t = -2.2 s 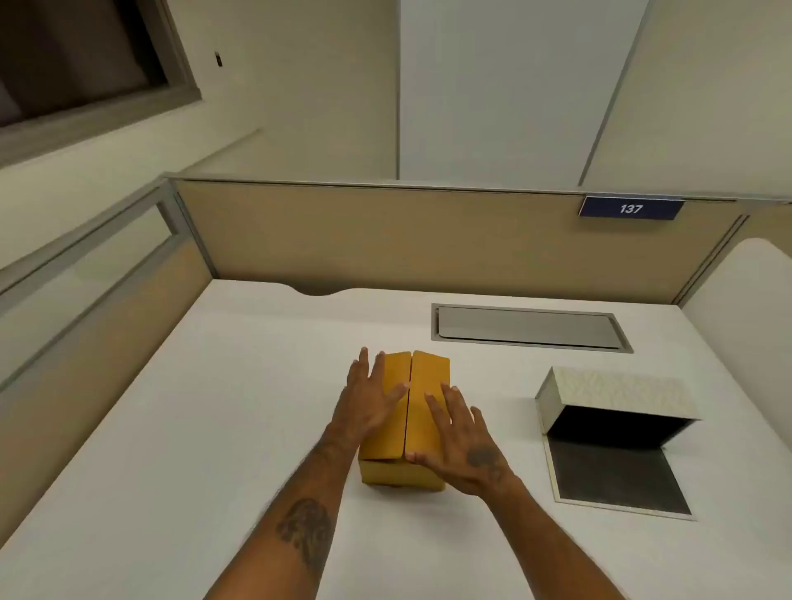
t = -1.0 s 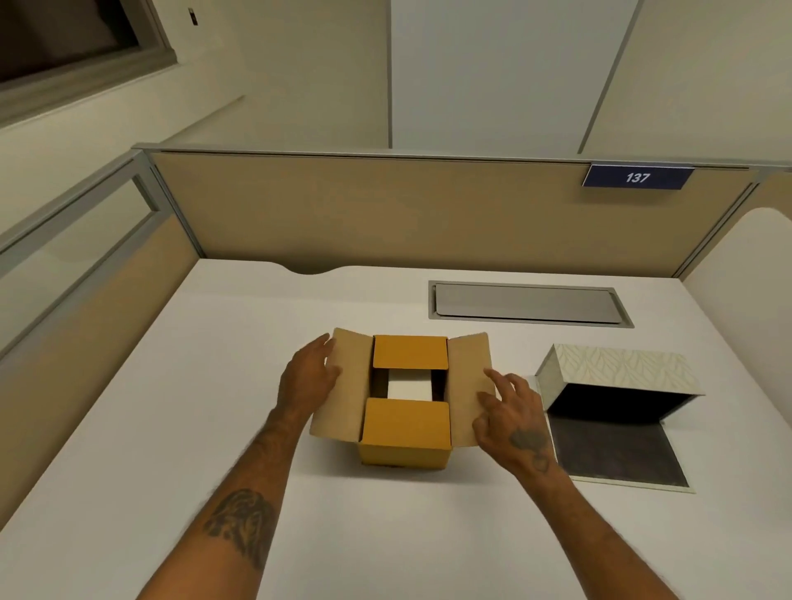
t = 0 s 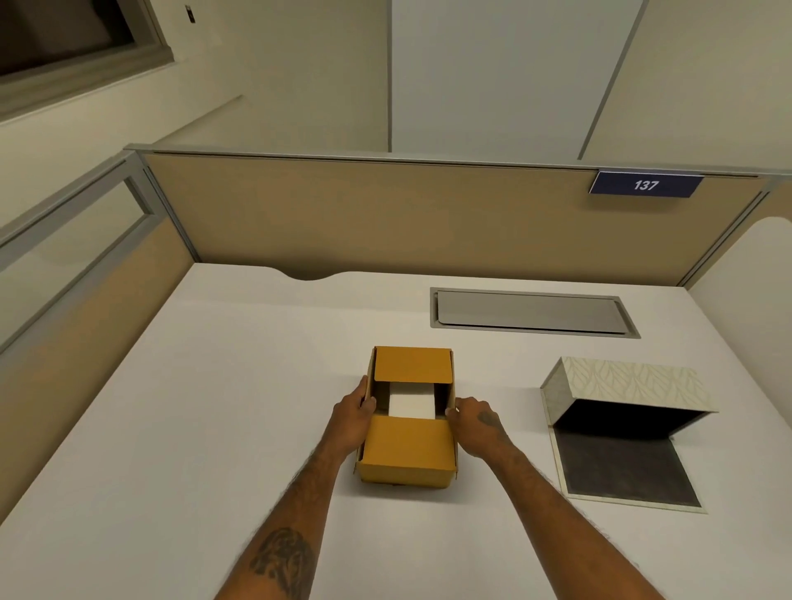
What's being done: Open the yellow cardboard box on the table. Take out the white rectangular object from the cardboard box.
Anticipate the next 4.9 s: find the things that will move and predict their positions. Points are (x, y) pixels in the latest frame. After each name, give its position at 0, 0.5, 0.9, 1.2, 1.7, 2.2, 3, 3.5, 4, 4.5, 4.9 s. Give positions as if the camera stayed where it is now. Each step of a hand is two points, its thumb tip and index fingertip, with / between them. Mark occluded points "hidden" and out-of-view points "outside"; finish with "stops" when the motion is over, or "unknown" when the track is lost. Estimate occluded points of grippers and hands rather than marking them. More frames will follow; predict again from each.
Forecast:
yellow cardboard box: (410, 414) (411, 415) (411, 416) (411, 412) (412, 423) stops
left hand: (372, 394)/(372, 372) (388, 465)/(375, 396) (380, 457)/(384, 403) (394, 461)/(391, 461) (392, 485)/(379, 467) (401, 486)/(376, 467) (376, 406)/(360, 367) stops
right hand: (451, 404)/(453, 417) (439, 393)/(439, 352) (442, 343)/(449, 333) (433, 334)/(435, 334) (446, 360)/(437, 352) (444, 363)/(437, 354) (405, 406)/(431, 405) (412, 401)/(420, 413) (403, 399)/(409, 413) (400, 399)/(402, 409) (401, 392)/(401, 403)

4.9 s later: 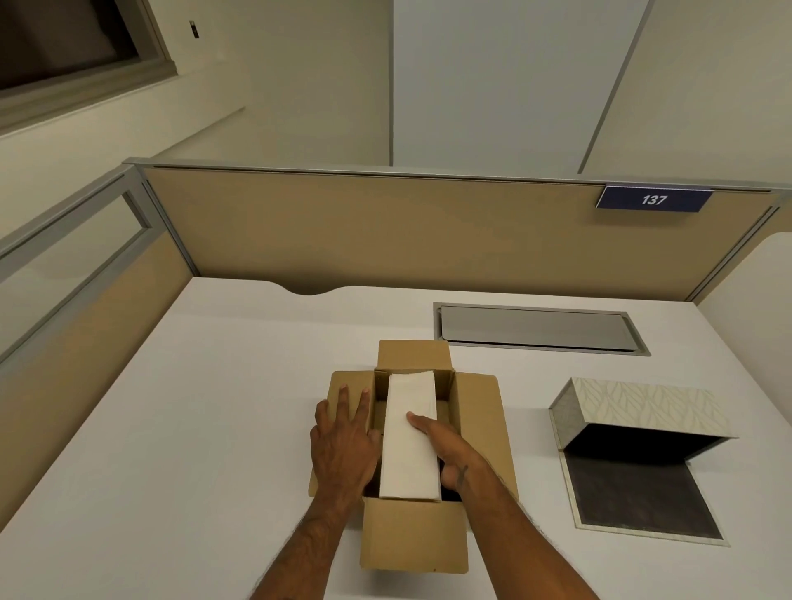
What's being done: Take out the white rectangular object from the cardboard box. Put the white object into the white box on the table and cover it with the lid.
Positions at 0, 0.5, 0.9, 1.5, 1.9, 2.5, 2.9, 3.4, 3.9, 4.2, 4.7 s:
white stack of tissues: (410, 434) (437, 407) (507, 372) (682, 410) outside outside (787, 504) (738, 489) (711, 477) stops
left hand: (376, 428)/(361, 389) (381, 430)/(364, 387) (395, 396)/(373, 371) (584, 412)/(560, 402) (668, 438)/(630, 429) (652, 431)/(642, 442) (618, 458)/(620, 470) (612, 462)/(602, 466) (599, 459)/(580, 464) (593, 459)/(575, 464) (599, 461)/(574, 458)
right hand: (406, 416)/(405, 427) (437, 377)/(433, 385) (502, 338)/(503, 354) (608, 353)/(605, 381) (782, 387)/(768, 413) outside (786, 482)/(753, 484) (741, 485)/(712, 489) (730, 474)/(703, 474) (724, 478)/(708, 467) (728, 478)/(709, 470)

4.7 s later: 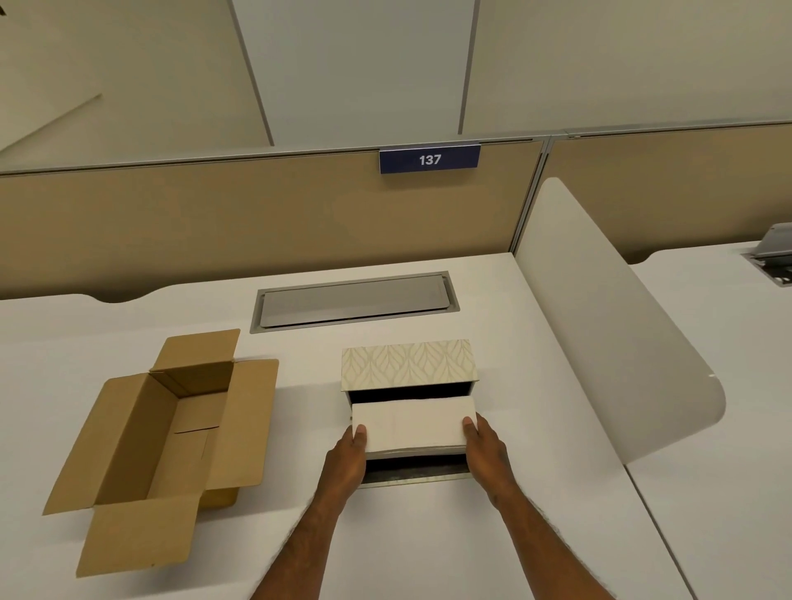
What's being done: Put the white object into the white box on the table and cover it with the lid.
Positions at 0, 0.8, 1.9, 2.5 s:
white patterned tissue box with hinged lid: (411, 390) (411, 390) (412, 414) (413, 430)
left hand: (359, 425)/(354, 425) (329, 399)/(328, 409) (346, 416)/(352, 380) (345, 468)/(349, 419)
right hand: (469, 419)/(469, 413) (490, 388)/(492, 386) (481, 404)/(472, 374) (490, 451)/(475, 416)

